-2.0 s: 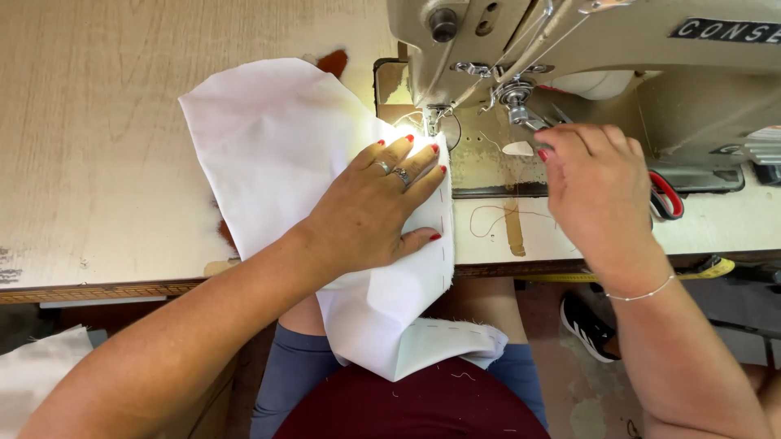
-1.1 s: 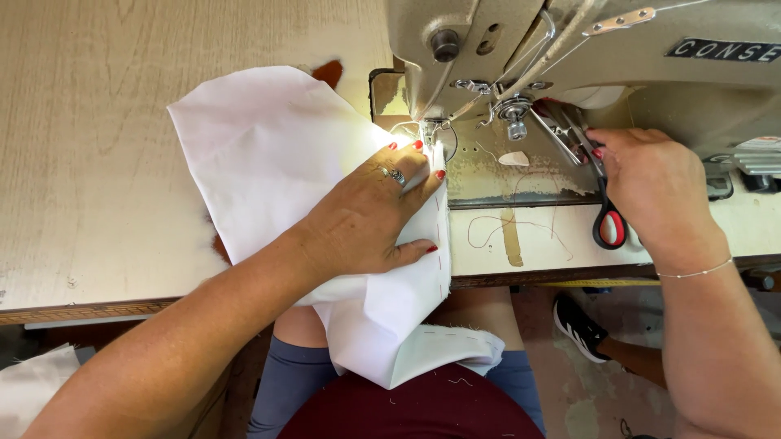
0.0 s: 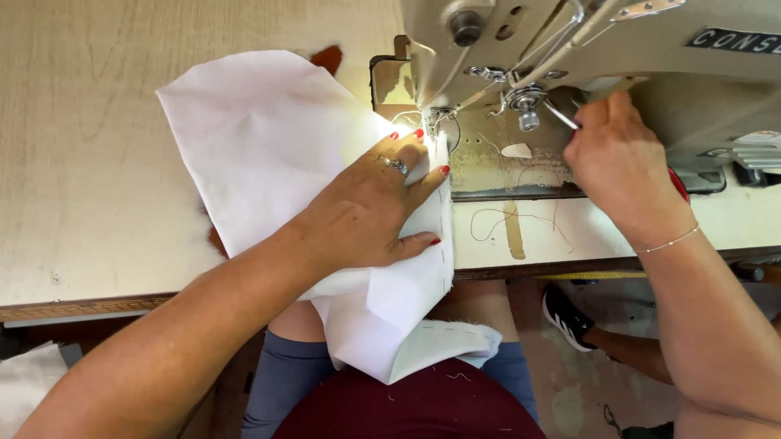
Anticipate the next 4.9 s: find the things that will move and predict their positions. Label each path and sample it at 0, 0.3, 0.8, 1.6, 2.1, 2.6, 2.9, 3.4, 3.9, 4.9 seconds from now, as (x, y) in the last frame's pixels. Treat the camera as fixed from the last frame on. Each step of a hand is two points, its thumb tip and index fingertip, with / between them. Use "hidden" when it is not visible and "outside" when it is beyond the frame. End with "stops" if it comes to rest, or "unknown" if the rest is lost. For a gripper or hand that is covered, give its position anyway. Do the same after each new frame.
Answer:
small metal thread snips: (565, 118) (501, 153) (455, 145) (466, 139) (456, 140) (451, 151) (460, 145) (465, 138) (456, 148) (446, 149)
right hand: (595, 129)/(593, 127) (509, 167)/(495, 128) (488, 131)/(460, 127) (479, 132)/(473, 120) (467, 131)/(467, 137) (467, 136)/(460, 138) (487, 156)/(467, 137) (484, 142)/(470, 131) (454, 153)/(460, 131) (460, 134)/(456, 135)

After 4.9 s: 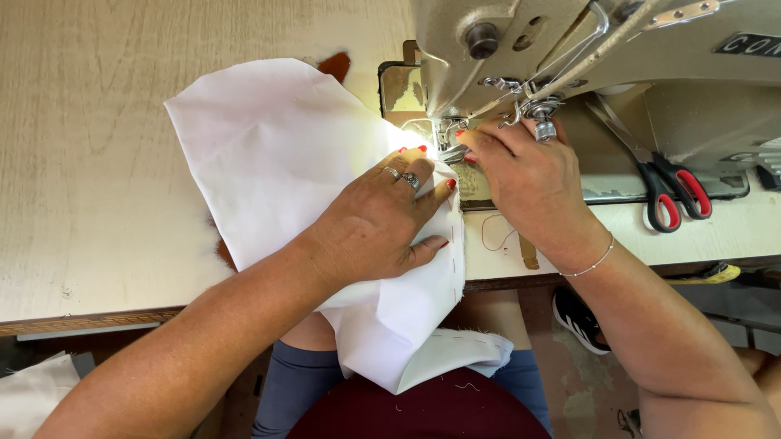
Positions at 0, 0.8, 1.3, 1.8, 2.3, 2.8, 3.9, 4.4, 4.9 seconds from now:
small metal thread snips: (456, 154) (449, 159) (457, 159) (455, 162) (456, 185) (490, 181) (436, 184) (468, 179) (472, 163)
left hand: (445, 239)/(449, 181) (442, 241)/(444, 192) (443, 240)/(448, 186) (442, 242)/(446, 189) (443, 239)/(446, 195) (442, 240)/(448, 187) (443, 238)/(440, 195) (445, 239)/(446, 195) (445, 239)/(451, 187)
right hand: (472, 140)/(467, 140) (507, 139)/(466, 148) (465, 151)/(461, 146) (496, 140)/(467, 150) (454, 159)/(450, 169) (480, 175)/(478, 174) (450, 157)/(458, 167) (460, 157)/(455, 161) (460, 158)/(467, 164)

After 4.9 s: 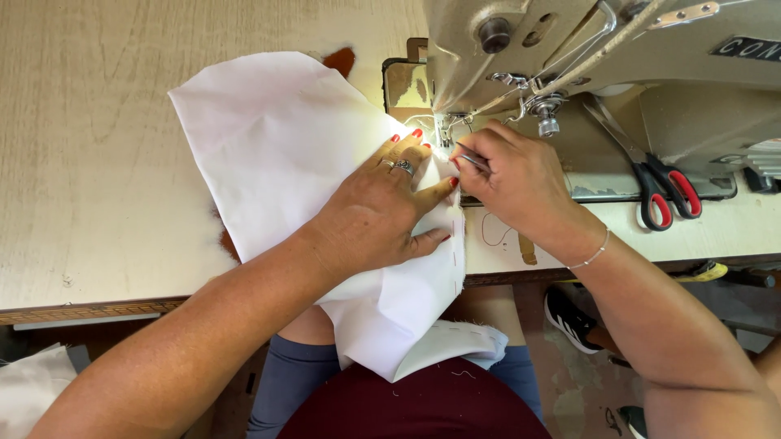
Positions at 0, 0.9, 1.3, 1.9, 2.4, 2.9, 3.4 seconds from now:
small metal thread snips: (473, 160) (476, 165) (486, 172) (525, 136) (533, 131) (561, 127) (561, 127)
right hand: (462, 155)/(469, 161) (474, 166)/(462, 150) (476, 149)/(475, 152) (526, 119)/(553, 154) (551, 140)/(557, 136) (448, 146)/(458, 143) (521, 117)/(541, 126)

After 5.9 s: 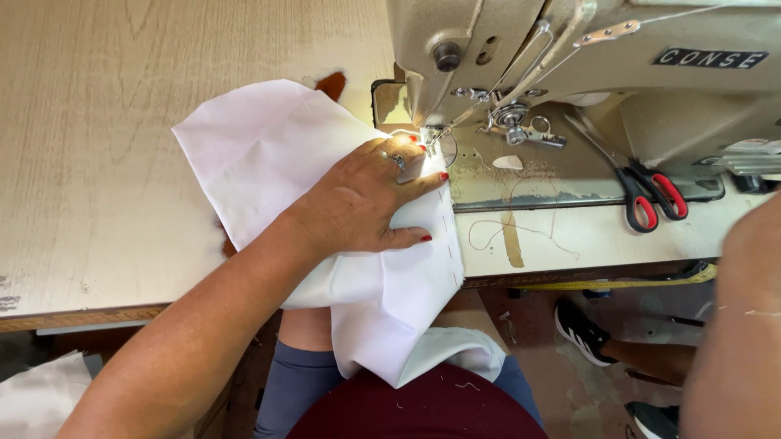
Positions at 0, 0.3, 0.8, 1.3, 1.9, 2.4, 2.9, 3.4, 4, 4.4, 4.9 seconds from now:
white fabric piece: (323, 217) (322, 216) (321, 218) (328, 212) (342, 229) (346, 225) (326, 216) stops
small white tailor's chalk: (508, 162) (508, 162) (508, 162) (508, 162) (508, 162) (508, 162) (500, 166) (434, 154) (436, 172) (440, 188) (470, 196)
left hand: (425, 233)/(442, 177) (422, 232)/(440, 174) (422, 234)/(440, 176) (429, 269)/(430, 203) (442, 282)/(439, 207) (434, 301)/(443, 216) (434, 302)/(437, 215) stops
right hand: (752, 213)/(775, 187) (723, 186)/(755, 156) (710, 202)/(696, 200) (438, 322)/(432, 299) (459, 332)/(450, 347) (502, 287)/(502, 289) (510, 170)/(506, 162) (443, 154)/(434, 152) (448, 171)/(437, 173) (456, 186)/(443, 187) (485, 199)/(472, 185)

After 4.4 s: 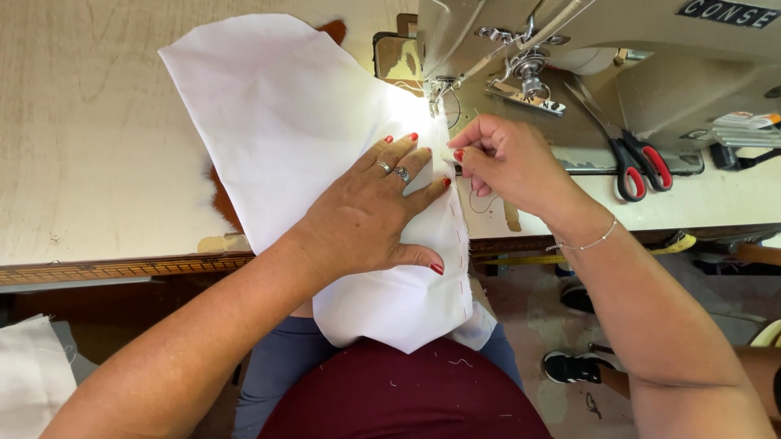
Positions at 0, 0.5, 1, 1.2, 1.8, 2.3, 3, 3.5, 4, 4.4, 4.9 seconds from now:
white fabric piece: (327, 174) (330, 176) (333, 179) (333, 181) (332, 180) (332, 177) (338, 163) (344, 141) (345, 148) (352, 155) (351, 172)
small metal thread snips: (528, 99) (528, 99) (516, 94) (504, 106) (463, 147) (499, 219) (481, 196) (471, 180) (478, 293) (485, 317) (490, 195)
small white tailor's chalk: (449, 155) (479, 165) (537, 156) stops
left hand: (442, 266)/(446, 180) (441, 268)/(446, 180) (441, 269)/(446, 181) (440, 270)/(445, 182) (440, 269)/(446, 182) (440, 269)/(446, 181) (433, 253)/(449, 166) (415, 229)/(443, 149) (412, 220)/(389, 145) (427, 230)/(412, 154) (434, 292)/(454, 206)
right hand: (467, 153)/(453, 154) (496, 167)/(482, 153) (561, 103)/(548, 100) (539, 99)/(546, 92) (487, 131)/(470, 132) (465, 247)/(471, 206) (442, 187)/(457, 161) (439, 175)/(454, 142) (447, 305)/(445, 295) (449, 329)/(475, 348) (490, 204)/(483, 180)

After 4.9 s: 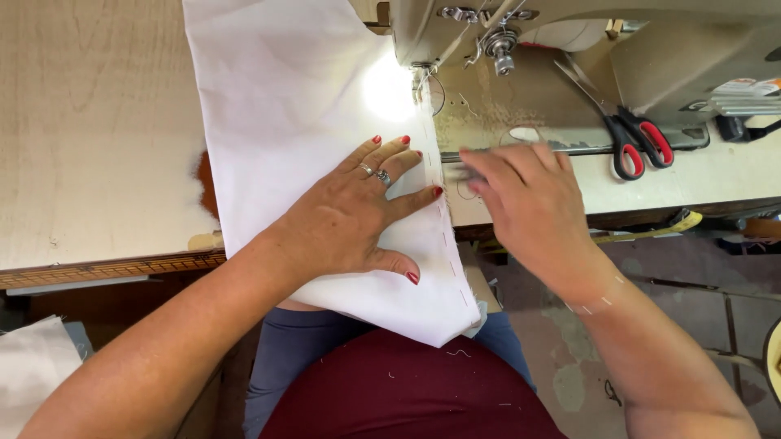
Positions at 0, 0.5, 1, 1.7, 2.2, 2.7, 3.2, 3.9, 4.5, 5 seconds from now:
white fabric piece: (330, 159) (327, 160) (325, 156) (325, 157) (324, 156) (325, 151) (323, 148) (329, 132) (322, 125) (337, 139)
small metal thread snips: (470, 173) (455, 185) (543, 78) (552, 90) stops
small white tailor's chalk: (525, 134) (525, 134) (525, 134) (468, 138) (437, 148) (431, 132) (450, 103) (447, 143) (477, 154) hidden
left hand: (418, 274)/(437, 188) (418, 274)/(437, 185) (418, 271)/(435, 184) (416, 279)/(436, 187) (416, 280)/(435, 185) (416, 280)/(435, 185) (416, 277)/(434, 186) (415, 245)/(434, 162) (409, 205)/(429, 136) (361, 191)/(330, 128)
right hand: (474, 184)/(465, 159) (450, 193)/(442, 192) (564, 94)/(550, 68) (480, 146)/(474, 137) (443, 149)/(435, 146) (442, 132)/(435, 131) (462, 103)/(445, 97) (441, 175)/(439, 154) (456, 187)/(478, 170) (502, 249)/(510, 257)

